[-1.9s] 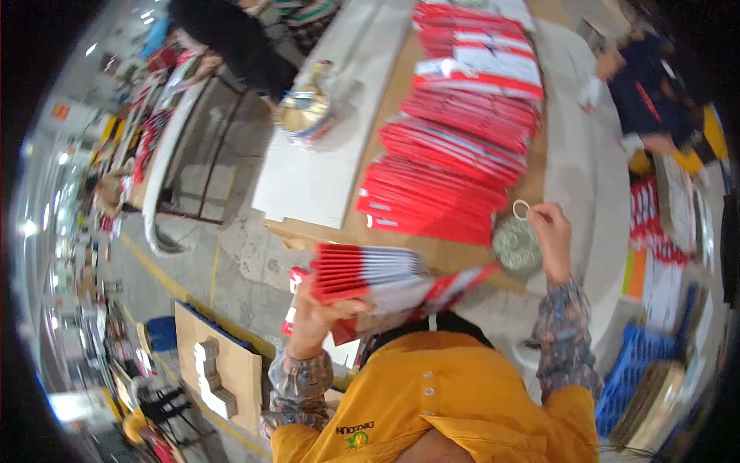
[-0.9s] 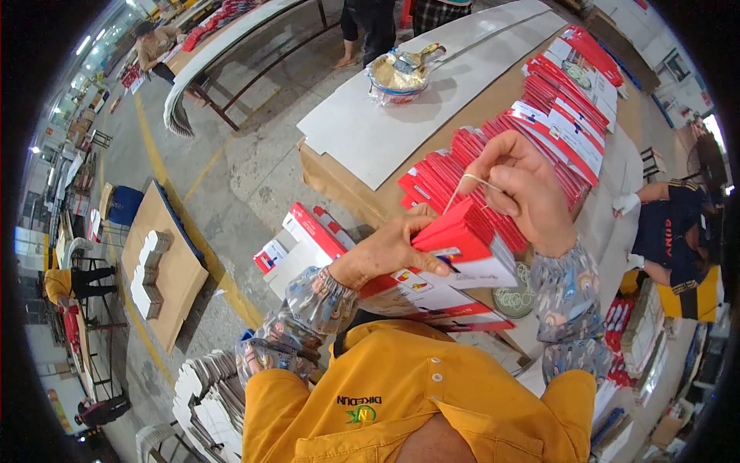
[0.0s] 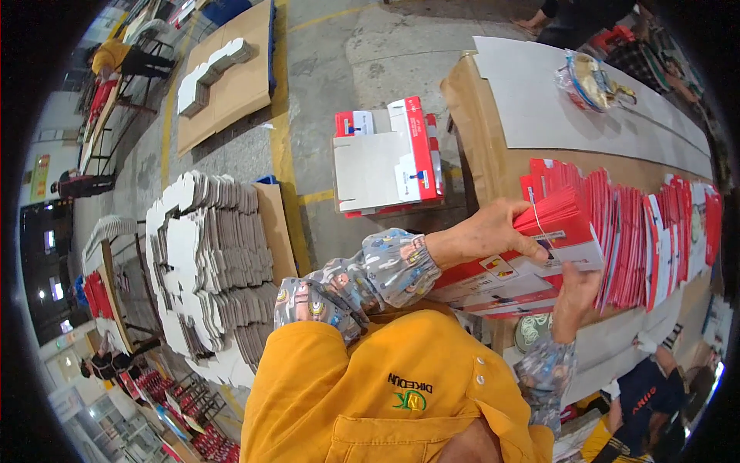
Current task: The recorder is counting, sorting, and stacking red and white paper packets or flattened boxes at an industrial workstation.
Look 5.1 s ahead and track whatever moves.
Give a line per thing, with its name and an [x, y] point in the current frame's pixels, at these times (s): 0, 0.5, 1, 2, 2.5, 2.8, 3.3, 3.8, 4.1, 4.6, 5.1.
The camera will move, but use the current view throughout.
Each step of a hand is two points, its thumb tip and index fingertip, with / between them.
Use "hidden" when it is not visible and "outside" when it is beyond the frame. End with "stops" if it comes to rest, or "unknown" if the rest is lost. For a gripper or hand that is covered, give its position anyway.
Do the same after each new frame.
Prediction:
bundle of red and white flattened boxes: [526, 269] [449, 231] [367, 195] [372, 154] [373, 155] [405, 138] stops
pale rubber band: [538, 222] [462, 175] [351, 132] [417, 124] hidden hidden hidden hidden hidden hidden hidden
bundle of red and white flattened boxes: [662, 258] [662, 258] [662, 258] [662, 258] [662, 258] [662, 258] [652, 260] [660, 267] [646, 249] [571, 190] [574, 194]
left hand: [544, 263]/[546, 230] [422, 234]/[429, 206] [337, 185]/[342, 177] [374, 128]/[376, 120] [369, 126]/[374, 119] [373, 122]/[379, 101] [453, 162]/[461, 142] [609, 255]/[609, 248] [631, 244]/[626, 243] [566, 160]/[560, 152] [571, 155]/[561, 144]
right hand: [569, 261]/[587, 244] [531, 196]/[536, 183] [441, 227]/[442, 220] [367, 207]/[368, 205] [365, 219]/[366, 223] [455, 241]/[458, 242] [646, 315]/[640, 324] [650, 319]/[647, 317] [622, 308]/[617, 306] [626, 310]/[633, 316] [628, 288]/[643, 284]

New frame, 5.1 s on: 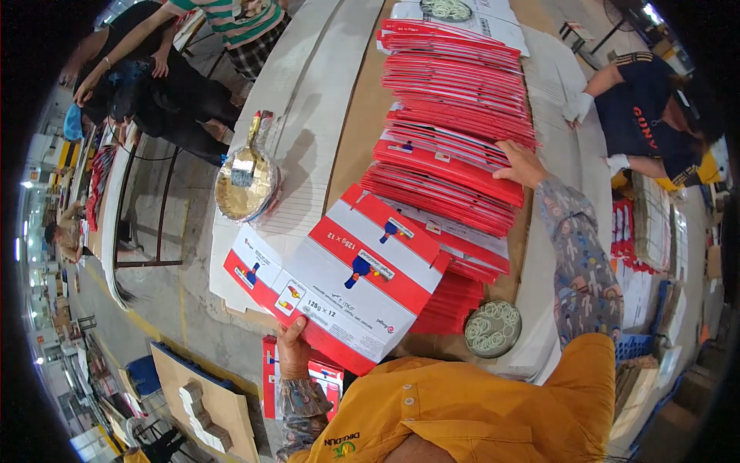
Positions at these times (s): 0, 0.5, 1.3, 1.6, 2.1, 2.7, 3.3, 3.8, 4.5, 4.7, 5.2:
bundle of red and white flattened boxes: [353, 280] [390, 253] [406, 254] [379, 274] [380, 271] [365, 282] [373, 280] [369, 287] [375, 279] [373, 284] [340, 303]
left hand: [300, 319]/[296, 301] [338, 285]/[336, 267] [353, 268]/[365, 258] [357, 290]/[346, 271] [341, 301]/[334, 283] [345, 302]/[329, 279] [338, 297]/[335, 285] [333, 307]/[326, 291] [324, 300]/[325, 287] [325, 306]/[320, 292] [319, 314]/[318, 297]
right hand: [498, 172]/[501, 141] [502, 149]/[505, 144] [410, 306]/[403, 280] [430, 252]/[434, 221] [487, 182]/[484, 149] [490, 169]/[490, 161] [365, 323]/[358, 305] [504, 180]/[492, 160] [373, 344]/[354, 314] [374, 330]/[366, 304] [476, 180]/[476, 169]

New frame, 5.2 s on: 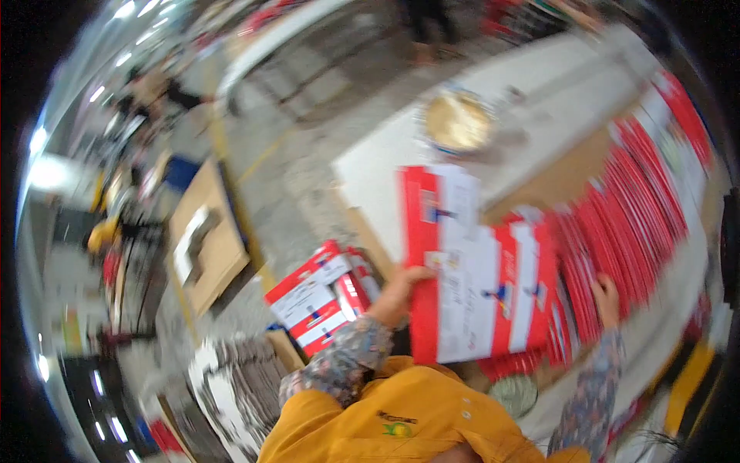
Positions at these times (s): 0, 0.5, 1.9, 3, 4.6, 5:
bundle of red and white flattened boxes: [468, 284] [468, 279] [455, 299] [439, 308] [384, 305] [410, 345]
left hand: [429, 273]/[434, 259] [435, 273]/[436, 252] [435, 279]/[426, 260] [405, 320]/[415, 287] [369, 317]/[378, 286] [388, 355]/[396, 320]
right hand: [593, 281]/[597, 274] [600, 274]/[598, 271] [450, 316]/[460, 286] [415, 334]/[446, 316] [375, 322]/[412, 309] [394, 359]/[421, 340]

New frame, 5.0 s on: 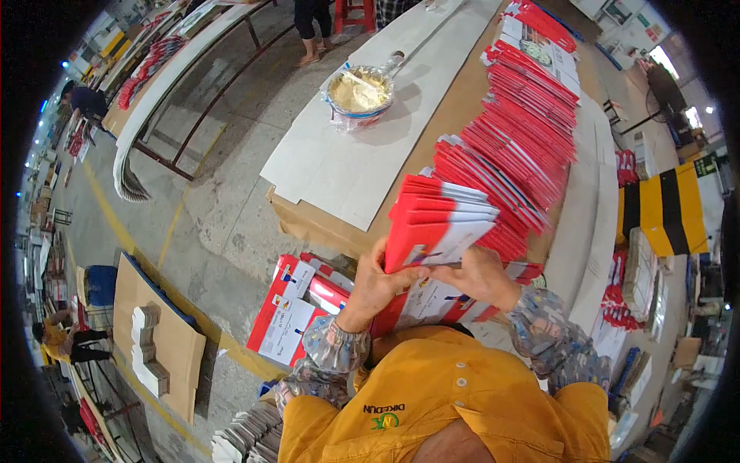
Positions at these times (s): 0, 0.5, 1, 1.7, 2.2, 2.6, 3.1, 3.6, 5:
bundle of red and white flattened boxes: [439, 255] [452, 262] [434, 264] [405, 261] [432, 250] [430, 242] [422, 231] [413, 223] [444, 273]
red and white flattened box: hidden hidden hidden [507, 148] [509, 132] [448, 165] hidden hidden hidden
left hand: [429, 271]/[414, 240] [455, 285]/[437, 263] [421, 277]/[401, 254] [320, 261]/[313, 255] [365, 231]/[360, 227] [384, 210]/[379, 208] [384, 207]/[379, 206] [398, 235]/[375, 205] [454, 269]/[430, 246]
right hand: [433, 276]/[442, 251] [450, 252]/[478, 190] [441, 209]/[456, 194] [531, 176]/[536, 168] [541, 154]/[547, 155] [489, 213]/[492, 208] [418, 269]/[409, 243] [407, 219]/[438, 159] [447, 179]/[451, 184]

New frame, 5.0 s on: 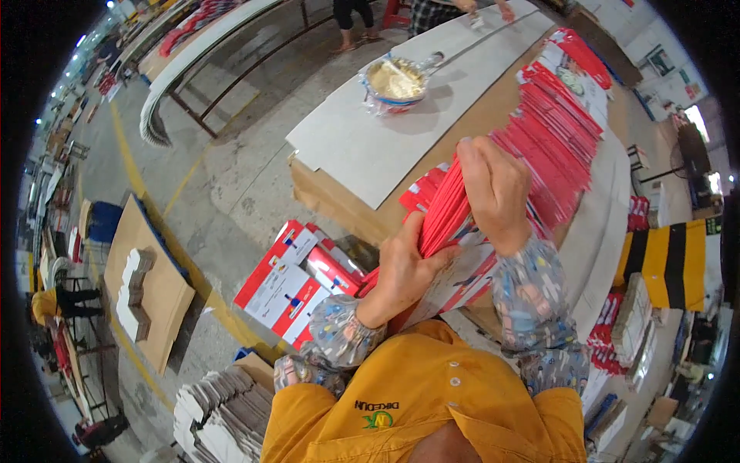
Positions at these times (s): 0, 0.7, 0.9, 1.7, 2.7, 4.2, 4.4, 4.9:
bundle of red and white flattened boxes: [445, 249] [458, 262] [457, 266] [450, 277] [454, 271] [465, 271] [465, 259] [443, 214]
red and white flattened box: hidden hidden hidden hidden hidden [490, 263] [488, 247] [575, 189]
left hand: [455, 251]/[436, 225] [436, 280]/[430, 248] [433, 279]/[429, 251] [426, 287]/[428, 258] [434, 285]/[437, 254] [451, 283]/[472, 232] [448, 274]/[471, 229] [404, 226]/[393, 197]
right hand: [463, 155]/[466, 164] [501, 317]/[518, 276] [493, 317]/[508, 281] [482, 334]/[506, 298] [490, 321]/[510, 287] [552, 272]/[546, 252] [560, 261]/[553, 244] [680, 240]/[671, 224]

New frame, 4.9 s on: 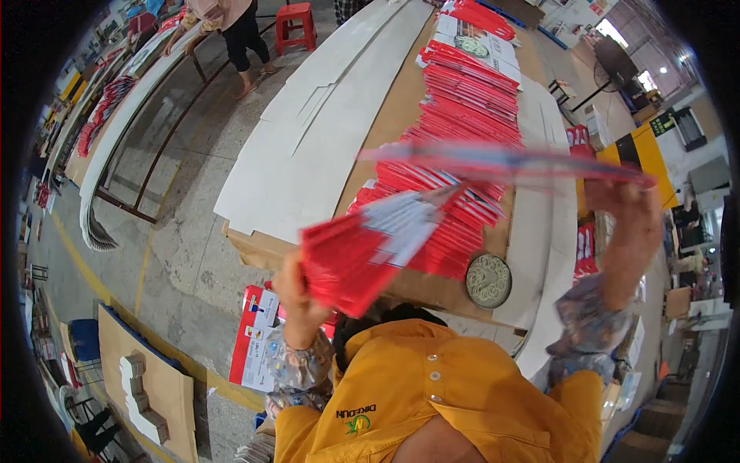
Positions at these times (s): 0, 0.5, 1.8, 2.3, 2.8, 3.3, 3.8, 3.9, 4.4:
bundle of red and white flattened boxes: [376, 245] [355, 242] [359, 296] [389, 336] [400, 369] [395, 381] [401, 374] [392, 365] [365, 345]
red and white flattened box: [509, 162] [493, 138] [488, 145] stops
left hand: [343, 272]/[321, 248] [329, 267]/[299, 247] [289, 244]/[302, 243] [334, 286]/[331, 282] [362, 319]/[343, 307] [340, 345]/[328, 326] [358, 337]/[339, 317] [347, 336]/[323, 315] [323, 349]/[277, 325]
right hand: [641, 186]/[626, 170] [440, 103]/[456, 94] [325, 261]/[334, 236] [358, 303]/[364, 271] [306, 306]/[318, 286] [288, 319]/[300, 306] [307, 314]/[322, 289] [350, 290]/[364, 259] [501, 285]/[501, 283]

